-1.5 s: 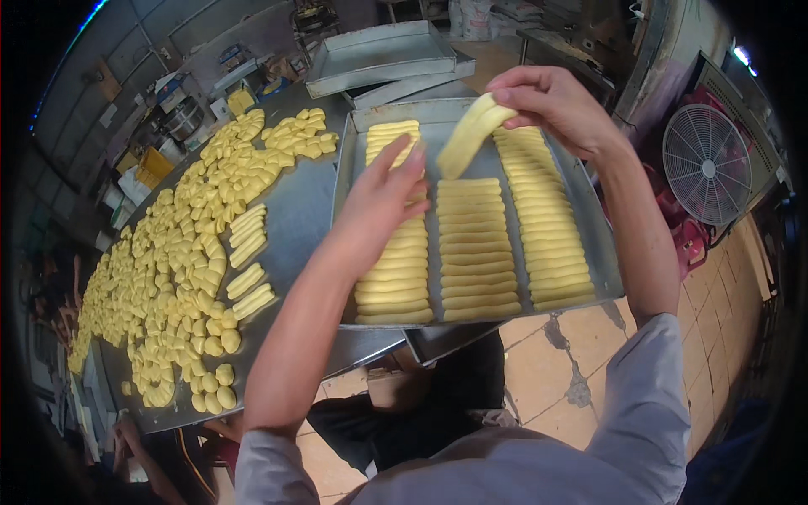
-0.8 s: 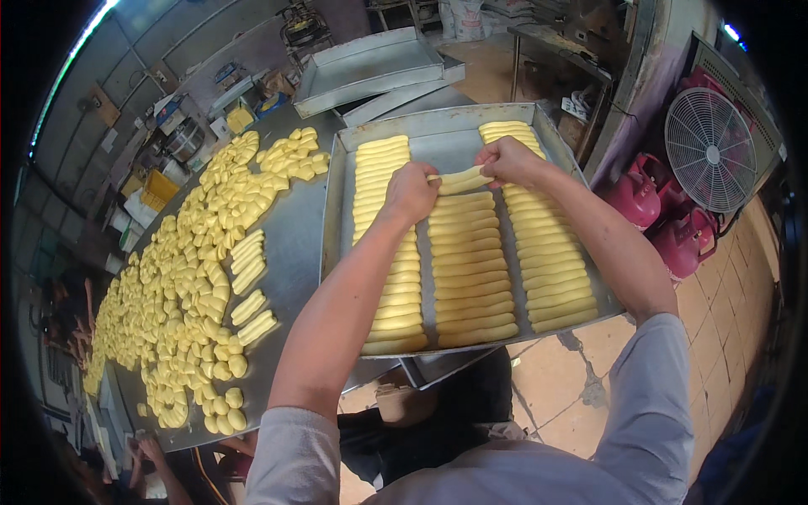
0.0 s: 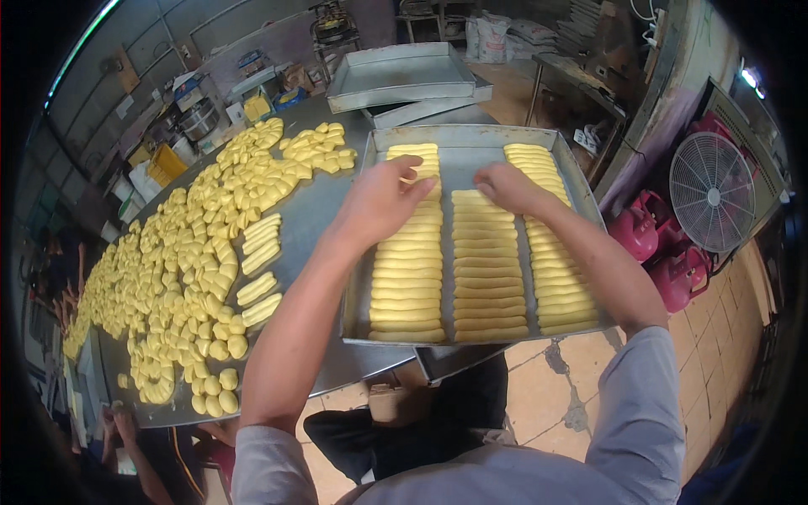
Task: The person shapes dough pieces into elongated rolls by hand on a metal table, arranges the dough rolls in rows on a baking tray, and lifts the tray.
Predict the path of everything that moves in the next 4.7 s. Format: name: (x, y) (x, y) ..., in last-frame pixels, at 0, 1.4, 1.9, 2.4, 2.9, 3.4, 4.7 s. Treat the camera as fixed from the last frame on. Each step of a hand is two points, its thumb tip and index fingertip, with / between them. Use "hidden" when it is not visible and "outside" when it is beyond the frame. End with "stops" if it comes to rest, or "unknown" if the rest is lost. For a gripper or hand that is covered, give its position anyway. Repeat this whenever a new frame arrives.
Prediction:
pair of yellow dough rolls: (261, 309) (243, 305) (414, 186) (481, 182) stops
pair of yellow dough rolls: (256, 288) (256, 288) (256, 288) (256, 288) (256, 288) (256, 288) (277, 238)
left hand: (428, 185)/(413, 163) (238, 326)/(248, 312) (385, 193)/(382, 177) (458, 173)/(456, 169) (455, 179)/(448, 170) (277, 264)/(271, 252) (259, 266)/(272, 251)
right hand: (484, 189)/(484, 182) (255, 296)/(250, 283) (441, 173)/(432, 165) (496, 175)/(493, 171) (503, 177)/(497, 176) (501, 173)/(501, 168) (280, 225)/(269, 216)

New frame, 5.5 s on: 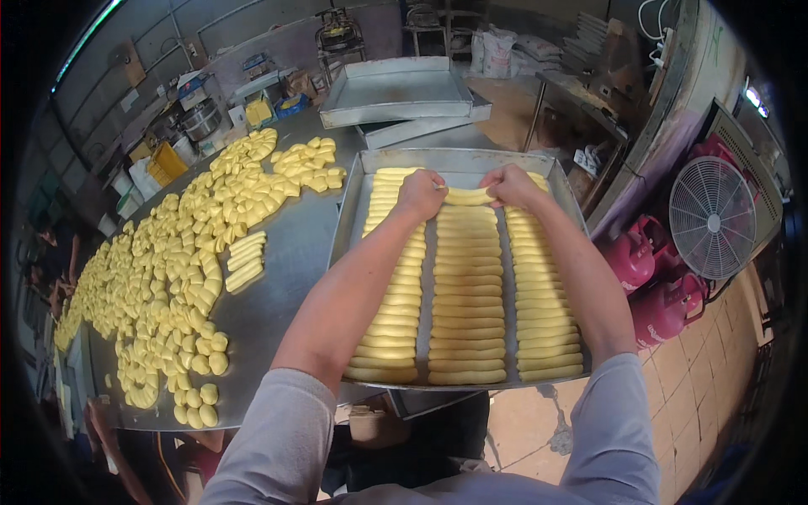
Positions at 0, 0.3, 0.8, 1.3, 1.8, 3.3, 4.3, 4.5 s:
pair of yellow dough rolls: (245, 275) (245, 275) (245, 275) (245, 275) (254, 269) (467, 188) hidden hidden
left hand: (444, 191)/(438, 186) (443, 197)/(437, 188) (333, 207)/(327, 192) (268, 356)/(265, 352) (268, 353)/(269, 350) (443, 185)/(438, 180) (268, 345)/(261, 338) (272, 346)/(267, 339)
right hand: (489, 191)/(482, 187) (489, 194)/(480, 191) (466, 191)/(454, 187) (284, 227)/(281, 223) (271, 259)/(276, 255) (489, 186)/(481, 183) (336, 167)/(327, 165) (272, 240)/(270, 236)

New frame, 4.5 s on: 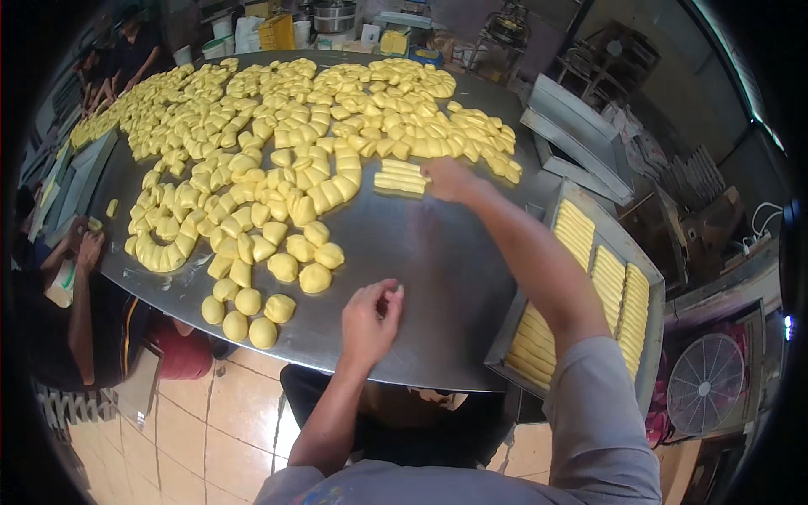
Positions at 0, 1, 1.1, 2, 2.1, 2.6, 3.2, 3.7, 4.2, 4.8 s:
pair of yellow dough rolls: (400, 184) (480, 166) (534, 179) (600, 244) (599, 244) (599, 245) (606, 250) hidden hidden hidden
left hand: (400, 292)/(394, 281) (423, 194)/(418, 186) (498, 173)/(497, 168) (590, 231)/(589, 221) (589, 230)/(587, 222) (589, 230)/(585, 226) (607, 208)/(598, 192) (331, 334)/(330, 345) (340, 360)/(314, 339) (363, 359)/(327, 339)
right hand: (428, 181)/(423, 176) (501, 145)/(492, 136) (560, 158)/(549, 149) (614, 253)/(612, 248) (613, 252)/(612, 248) (612, 255)/(610, 251) (589, 235)/(589, 234) (700, 295)/(691, 269) (477, 480)/(475, 478) (497, 452)/(490, 464)

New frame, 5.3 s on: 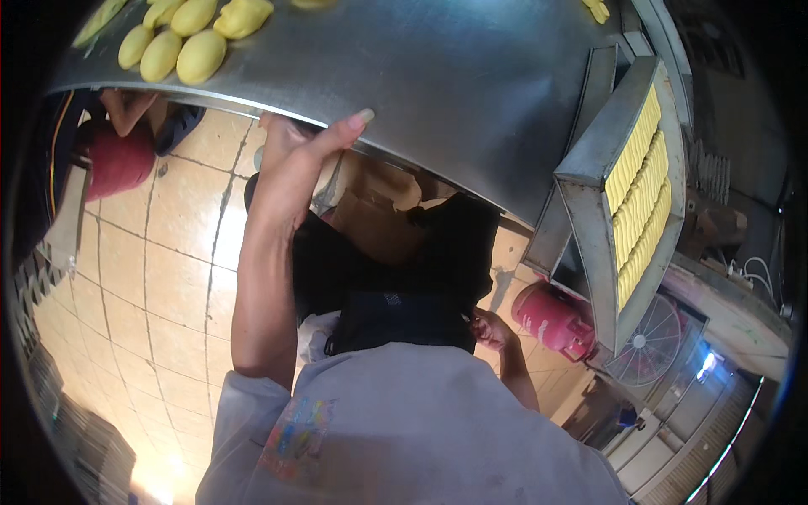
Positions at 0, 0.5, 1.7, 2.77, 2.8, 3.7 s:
left hand: (365, 114)/(320, 91) (335, 90)/(337, 85) (307, 90)/(311, 76) (559, 195)/(527, 147) (561, 194)/(530, 148) (577, 200)/(554, 176)
right hand: (476, 304)/(468, 323) (487, 326)/(486, 335) (562, 317)/(559, 316) (636, 272)/(621, 252) (637, 272)/(622, 252) (644, 270)/(630, 258)

